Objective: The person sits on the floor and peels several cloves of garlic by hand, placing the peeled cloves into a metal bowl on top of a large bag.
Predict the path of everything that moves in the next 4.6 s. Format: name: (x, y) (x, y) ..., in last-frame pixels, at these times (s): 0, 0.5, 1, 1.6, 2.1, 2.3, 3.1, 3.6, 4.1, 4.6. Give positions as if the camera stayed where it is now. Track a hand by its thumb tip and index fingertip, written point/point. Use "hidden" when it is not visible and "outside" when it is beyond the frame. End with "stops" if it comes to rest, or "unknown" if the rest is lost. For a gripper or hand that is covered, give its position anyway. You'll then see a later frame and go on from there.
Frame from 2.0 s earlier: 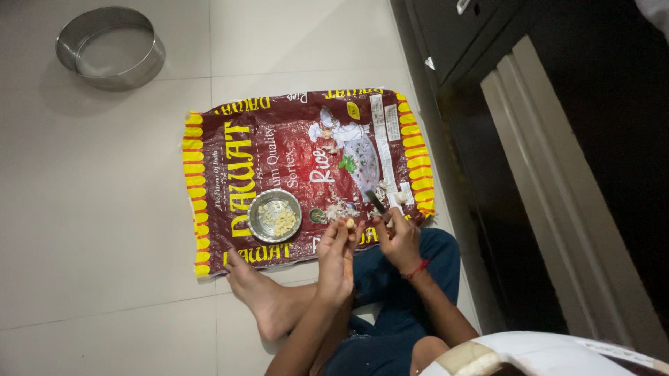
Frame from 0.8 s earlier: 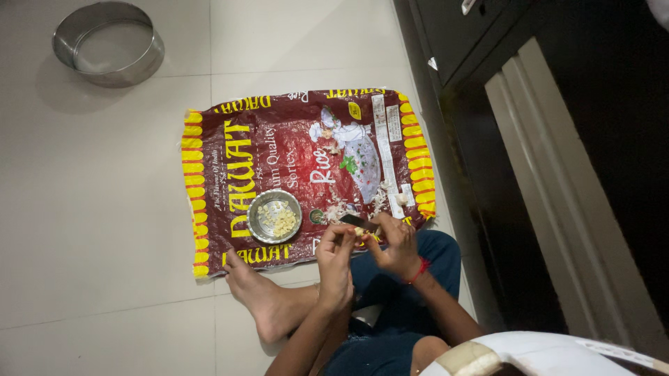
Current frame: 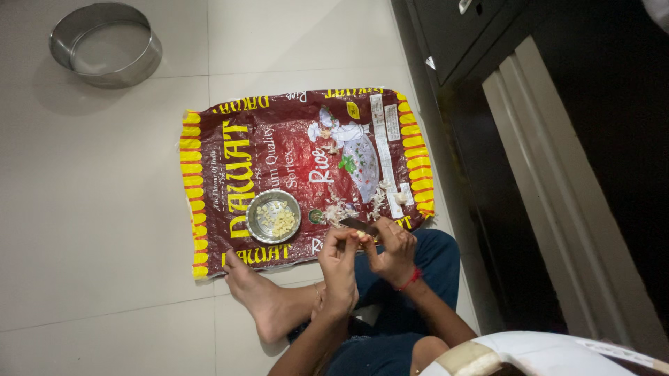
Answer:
small kitchen knife: (367, 229) (366, 229) (367, 226) (358, 222) (354, 225) (347, 224) (277, 173) (261, 160) (279, 173) (277, 204)
pale peeled garlic clove: (363, 236) (364, 238) (365, 237) (360, 233) (359, 240) (350, 238) (273, 178) (256, 160) (246, 168) (255, 214)
left hand: (355, 234)/(356, 235) (355, 235)/(357, 236) (355, 234)/(360, 232) (353, 231)/(354, 230) (354, 241)/(353, 237) (344, 237)/(344, 233) (269, 180)/(271, 177) (255, 158)/(255, 159) (242, 168)/(246, 167) (250, 217)/(252, 211)
right hand: (361, 233)/(375, 231) (362, 236)/(372, 240) (362, 240)/(372, 235) (357, 235)/(364, 234) (357, 238)/(358, 237) (348, 235)/(349, 235) (282, 179)/(281, 181) (259, 158)/(259, 161) (281, 162)/(281, 184) (285, 210)/(281, 222)

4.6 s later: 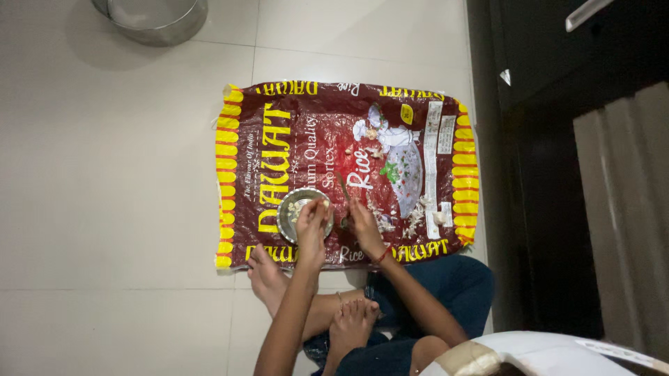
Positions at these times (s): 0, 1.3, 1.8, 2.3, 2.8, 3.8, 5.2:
small kitchen knife: (347, 196) (322, 226) (320, 227) (320, 231) (319, 233) (316, 229) (312, 231)
pale peeled garlic clove: (326, 203) (316, 233) (319, 235) (321, 238) (322, 237) (317, 237) (314, 236)
left hand: (322, 205)/(323, 199) (311, 236)/(312, 230) (314, 240)/(317, 234) (316, 241)/(319, 238) (316, 241)/(318, 237) (312, 241)/(314, 236) (310, 236)/(314, 234)
right hand: (355, 203)/(348, 214) (320, 240)/(326, 232) (323, 240)/(328, 232) (321, 242)/(327, 235) (322, 241)/(329, 244) (316, 243)/(328, 236) (318, 244)/(317, 240)

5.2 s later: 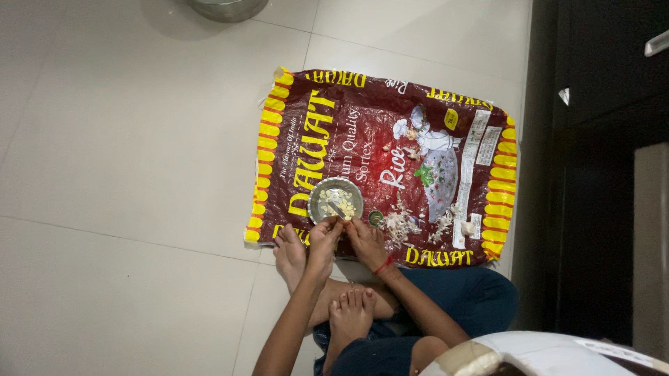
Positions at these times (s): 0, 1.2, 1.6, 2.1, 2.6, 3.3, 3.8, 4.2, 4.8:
small kitchen knife: (343, 215) (356, 212) (373, 214) (391, 208) (491, 232) hidden hidden hidden hidden
partial white garlic bulb: (468, 228) (468, 228) (468, 228) (468, 228) (468, 228) (488, 212) (473, 209) (463, 212) (448, 222)
left hand: (341, 220)/(344, 219) (329, 219)/(327, 210) (320, 214)/(324, 215) (394, 285)/(402, 271) (415, 357)/(428, 355) outside/(552, 358) (440, 210)/(436, 205) (461, 217)/(457, 206) (439, 219)/(436, 214)
right hand: (347, 229)/(347, 225) (364, 213)/(357, 229) (381, 204)/(370, 222) (399, 195)/(385, 216) (516, 222)/(485, 227) (477, 209)/(488, 218) (477, 211)/(474, 213) (472, 215)/(463, 209) (451, 223)/(448, 215)

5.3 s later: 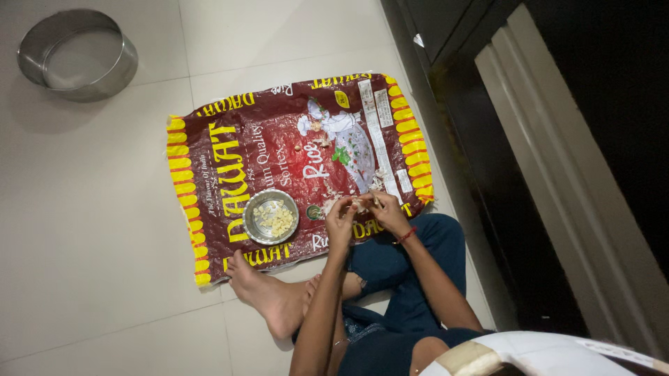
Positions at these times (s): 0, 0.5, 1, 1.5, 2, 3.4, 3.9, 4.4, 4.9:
small kitchen knife: hidden (371, 195) (367, 195) (364, 199) (364, 189) (361, 207) (355, 229) (368, 222) (375, 205)
partial white garlic bulb: (361, 205) (359, 206) (358, 208) (352, 242) stops
pinkish unpeeled garlic clove: hidden hidden hidden (349, 208) (337, 204) (330, 218) (313, 216) (320, 219) (361, 220)
left hand: (355, 205)/(353, 200) (354, 207)/(352, 200) (354, 207)/(352, 201) (345, 209)/(350, 206) (338, 207)/(337, 200) (341, 213)/(337, 211) (318, 215)/(314, 210) (321, 219)/(316, 213) (360, 226)/(359, 216)
right hand: (362, 203)/(359, 200) (362, 205)/(361, 201) (362, 203)/(362, 198) (358, 207)/(364, 207) (363, 208)/(368, 200) (364, 217)/(369, 207) (369, 244)/(360, 226) (366, 232)/(367, 213) (368, 216)/(371, 210)

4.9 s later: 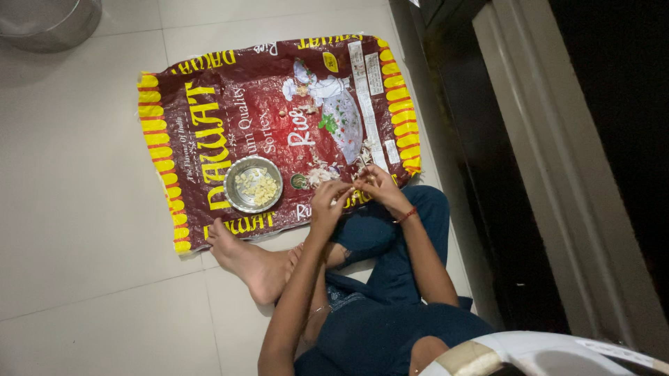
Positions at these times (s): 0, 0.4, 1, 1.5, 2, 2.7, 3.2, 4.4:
small kitchen knife: (365, 172) (360, 177) (328, 201) (369, 168) (394, 135) (329, 174) (330, 177) (339, 174)
partial white garlic bulb: (342, 211) (342, 211) (334, 211) (373, 172) (397, 149) (391, 153) stops
pinkish unpeeled garlic clove: (350, 188) (338, 190) (289, 189) (293, 182) (316, 179) (324, 182) (322, 183) (329, 184)
left hand: (349, 194)/(348, 184) (332, 186)/(334, 182) (294, 186)/(297, 184) (296, 180)/(292, 179) (316, 178)/(316, 175) (323, 186)/(320, 179) stops
right hand: (358, 184)/(361, 177) (350, 187)/(353, 179) (331, 209)/(340, 198) (367, 181)/(371, 168) (394, 147)/(401, 146) (327, 186)/(338, 181) (330, 185)/(341, 182) (335, 188)/(332, 180)

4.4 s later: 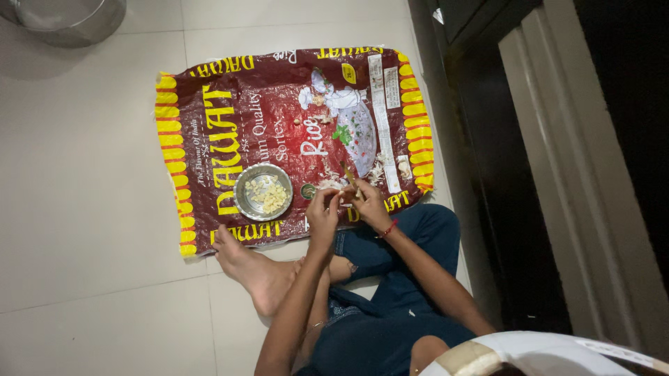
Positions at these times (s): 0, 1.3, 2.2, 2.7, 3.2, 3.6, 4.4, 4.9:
small kitchen knife: (353, 184) (343, 201) (356, 197) (360, 193) (356, 203) (361, 199) (377, 197) (376, 195)
pinkish unpeeled garlic clove: (343, 192) (342, 206) (348, 196) (352, 199) (349, 209) (346, 203) stops
left hand: (338, 195)/(337, 191) (343, 205)/(349, 203) (345, 209)/(348, 200) (349, 207)/(350, 205) (351, 205)/(352, 207) (350, 202)/(350, 199) (344, 198)/(344, 197) (344, 199)/(342, 198)
right hand: (348, 197)/(346, 189) (361, 208)/(351, 195) (353, 200)/(354, 202) (354, 204)/(356, 205) (365, 206)/(361, 194) (360, 202)/(361, 193) stops

